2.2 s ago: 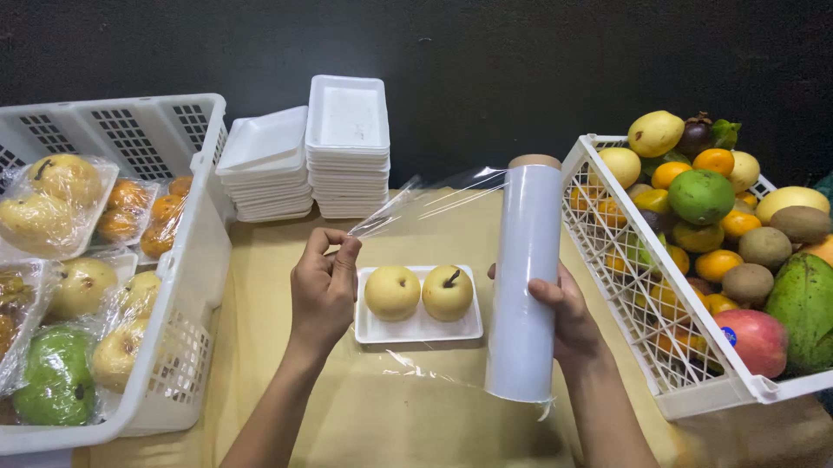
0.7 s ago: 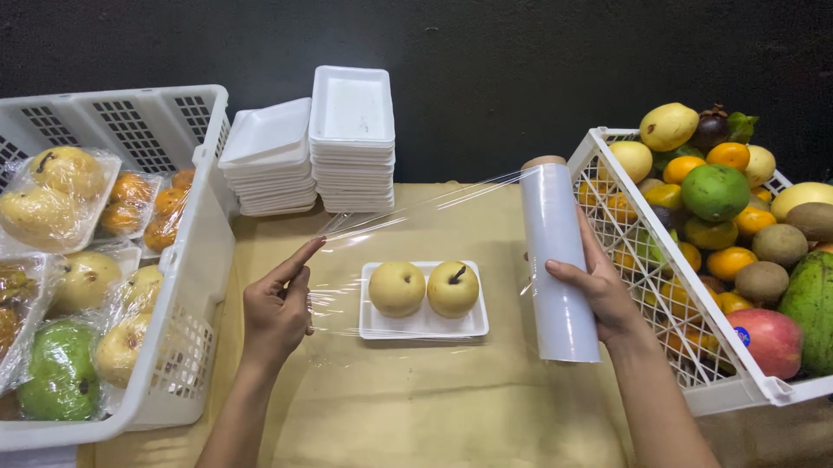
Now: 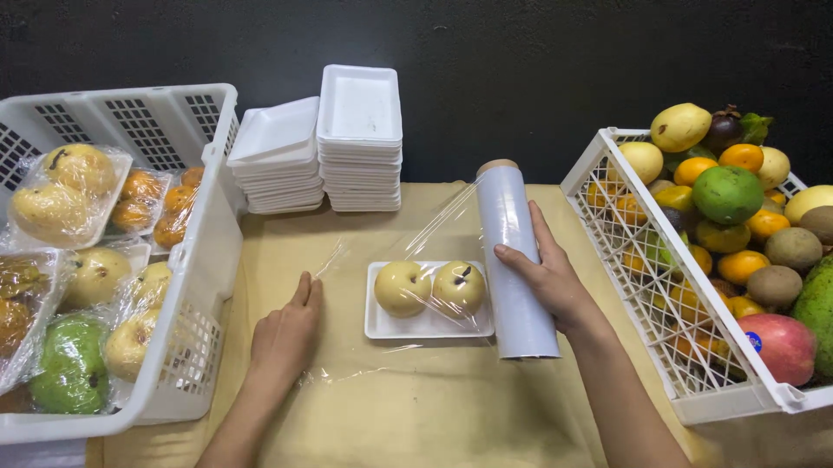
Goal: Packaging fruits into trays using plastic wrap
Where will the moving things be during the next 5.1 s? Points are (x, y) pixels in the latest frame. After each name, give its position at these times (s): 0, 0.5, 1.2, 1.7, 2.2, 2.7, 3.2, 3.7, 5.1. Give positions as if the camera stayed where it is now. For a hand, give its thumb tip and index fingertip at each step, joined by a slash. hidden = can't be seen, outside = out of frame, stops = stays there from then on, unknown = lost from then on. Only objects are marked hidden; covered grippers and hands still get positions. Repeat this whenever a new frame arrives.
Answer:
roll of plastic wrap: (515, 260) (511, 259) (510, 258) (513, 258) (517, 262) (544, 263) (550, 260) (574, 271) (563, 281)
left hand: (302, 326)/(316, 285) (325, 291)/(306, 258) (484, 345)/(486, 356) (464, 348)/(469, 356) (454, 350)/(459, 360) (373, 301)/(369, 294) (292, 256)/(290, 263) (268, 250)/(264, 257) (299, 270)/(296, 277)
right hand: (496, 247)/(532, 201) (494, 244)/(527, 202) (501, 240)/(531, 199) (501, 243)/(531, 198) (497, 258)/(539, 204) (528, 253)/(557, 202) (531, 261)/(557, 208) (558, 245)/(588, 216) (556, 263)/(565, 236)

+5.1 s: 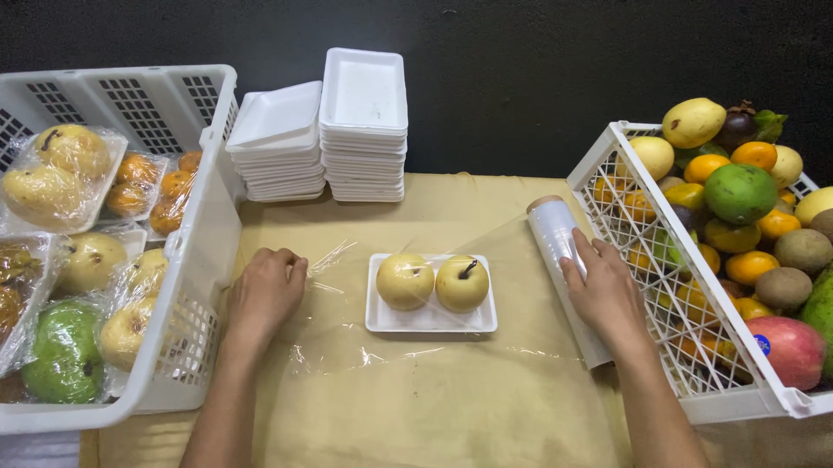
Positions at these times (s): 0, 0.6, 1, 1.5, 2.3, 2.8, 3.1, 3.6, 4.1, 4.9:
roll of plastic wrap: (573, 279) (564, 287) (564, 287) (564, 287) (564, 287) (564, 287) (564, 287) (564, 287) (564, 287) (512, 296)
white foam tray with two yellow pears: (431, 291) (433, 292) (431, 293) (443, 278) (471, 268) (493, 250) (479, 232) (451, 197) (448, 221) (474, 235)
left hand: (301, 261)/(298, 267) (420, 285)/(372, 260) (414, 289)/(371, 266) (432, 284)/(369, 243) (436, 257)/(440, 261) (439, 241)/(454, 243) (405, 226)/(430, 224) (361, 201)/(391, 191) (375, 220)/(404, 217) (403, 234)/(429, 232)
right hand: (566, 261)/(575, 233) (503, 267)/(499, 252) (482, 275)/(488, 257) (518, 265)/(510, 239) (535, 264)/(544, 225) (576, 281)/(575, 249) (552, 263)/(552, 245) (524, 257)/(520, 242) (545, 266)/(542, 254) (558, 336)/(544, 342)

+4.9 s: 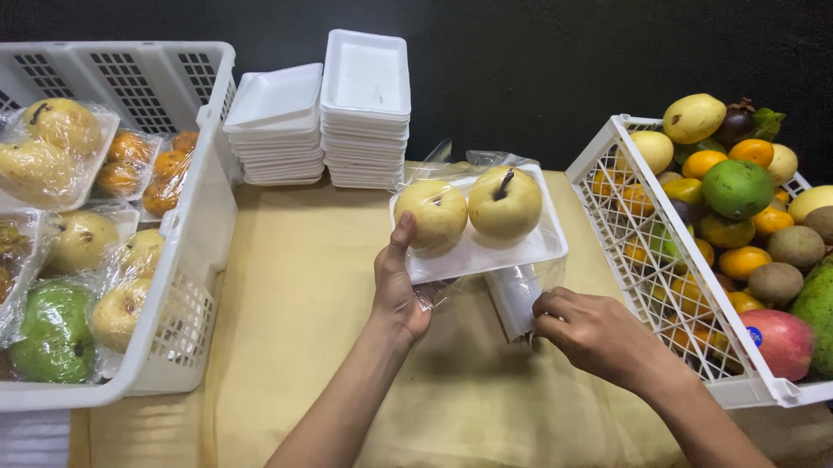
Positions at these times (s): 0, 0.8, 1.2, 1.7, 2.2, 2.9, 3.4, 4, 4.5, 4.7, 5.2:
roll of plastic wrap: (512, 283) (508, 290) (502, 292) (443, 291) (443, 291) (443, 291) (443, 291) (443, 291) (436, 284) (441, 283) (371, 265)
white foam tray with two yellow pears: (476, 221) (477, 226) (475, 226) (470, 217) (459, 206) (449, 181) (473, 185) (461, 205) (452, 195) (454, 184) (512, 233)
left hand: (407, 217)/(431, 218) (414, 219)/(438, 227) (410, 217)/(435, 224) (400, 211)/(427, 216) (379, 197)/(405, 195) (356, 179)/(389, 172) (386, 189)/(417, 179) (397, 192)/(429, 188) (441, 258)/(433, 244) (442, 251)/(424, 233) (382, 251)/(355, 214)
right hand: (557, 324)/(543, 329) (538, 337)/(539, 330) (537, 332)/(526, 333) (572, 261)/(567, 254) (530, 270)/(521, 258) (487, 276)/(477, 259) (616, 152)/(509, 156) (537, 181)/(484, 177) (535, 168)/(483, 163) (539, 149)/(486, 144) (573, 201)/(533, 198)

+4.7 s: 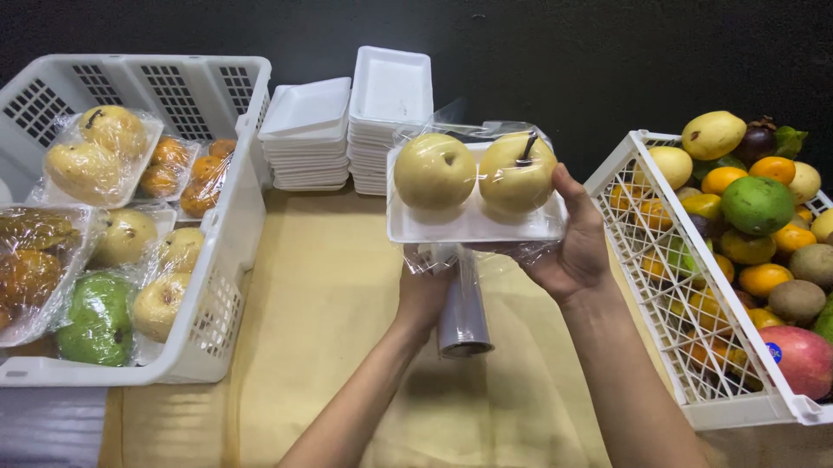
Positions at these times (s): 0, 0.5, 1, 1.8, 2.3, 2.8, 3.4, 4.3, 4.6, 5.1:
roll of plastic wrap: (461, 282) (396, 262) (390, 215) (420, 200) (445, 212) (538, 248) (536, 262) (551, 262) (549, 259) (544, 262)
white foam tray with two yellow pears: (476, 189) (530, 238) (506, 257) (436, 273) stops
left hand: (461, 255)/(444, 238) (404, 253)/(379, 218) (364, 206)/(352, 174) (403, 188)/(383, 157) (407, 216)/(413, 183) (439, 249)/(440, 221) (441, 250)/(439, 224) (521, 260)/(531, 248) (511, 266)/(525, 274) (521, 256)/(510, 256)
right hand: (558, 158)/(507, 153) (589, 209)/(551, 206) (556, 241)/(522, 242) (472, 238)/(489, 207) (428, 197)/(454, 185) (512, 244)/(539, 199) (530, 251)/(536, 224) (555, 264)/(539, 249) (552, 264)/(544, 256) (552, 272)/(530, 288)

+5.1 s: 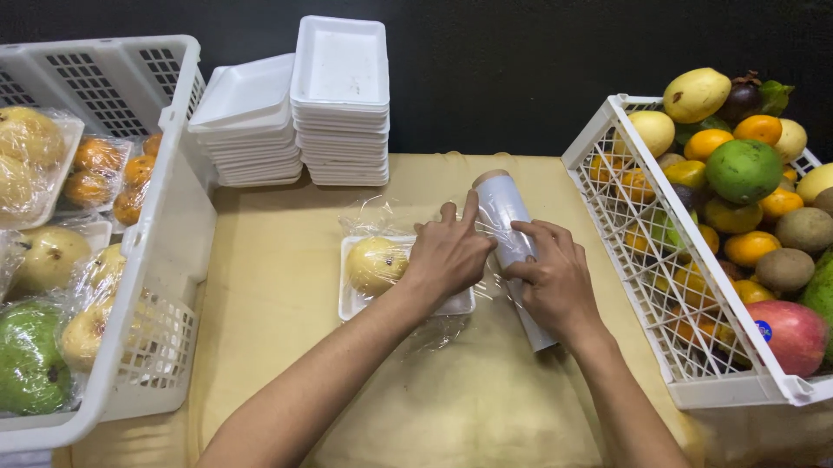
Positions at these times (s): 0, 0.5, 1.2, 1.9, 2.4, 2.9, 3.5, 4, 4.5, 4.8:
white foam tray with two yellow pears: (405, 274) (405, 274) (405, 274) (405, 274) (405, 274) (405, 274) (405, 274) (405, 274) (415, 256) (412, 250)
left hand: (494, 248)/(484, 247) (499, 271)/(505, 260) (528, 333)/(501, 301) (499, 330)/(510, 333) (515, 303)/(526, 290) (498, 238)/(498, 240) (487, 238)/(500, 207) (480, 193)/(487, 195) (444, 175)/(451, 166) (424, 163)/(432, 150)
right hand: (529, 264)/(506, 282) (516, 251)/(525, 214) (507, 254)/(521, 217) (504, 254)/(518, 217) (508, 254)/(520, 220) (517, 253)/(521, 218) (511, 250)/(518, 217) (512, 249)/(519, 216) (509, 251)/(515, 218) (523, 246)/(532, 219)

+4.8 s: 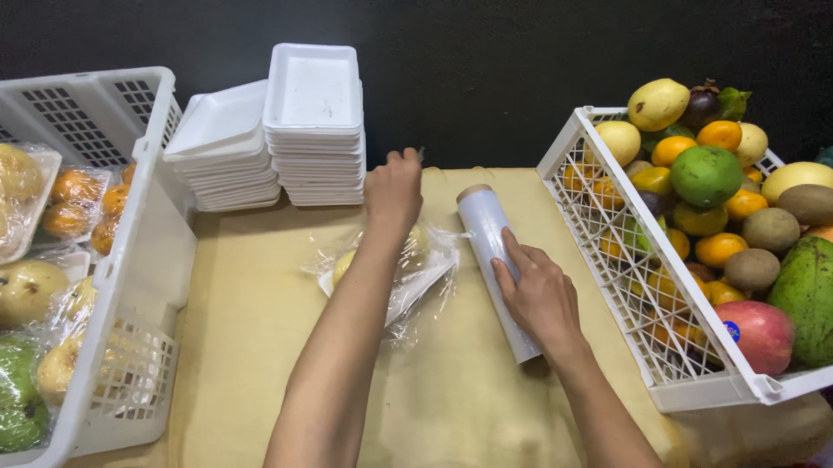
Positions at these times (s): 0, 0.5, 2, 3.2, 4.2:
roll of plastic wrap: (502, 273) (574, 275) (590, 279) stops
white foam tray with two yellow pears: (389, 270) (392, 282) (398, 283) (399, 293) (394, 297)
left hand: (401, 183)/(408, 170) (446, 183)/(441, 172) (437, 205)/(432, 214) (438, 228)/(440, 214) (442, 217)/(432, 211)
right hand: (497, 261)/(505, 234) (560, 275)/(566, 238) (469, 253)/(471, 260) (463, 276)/(468, 268) (409, 263)/(439, 229)

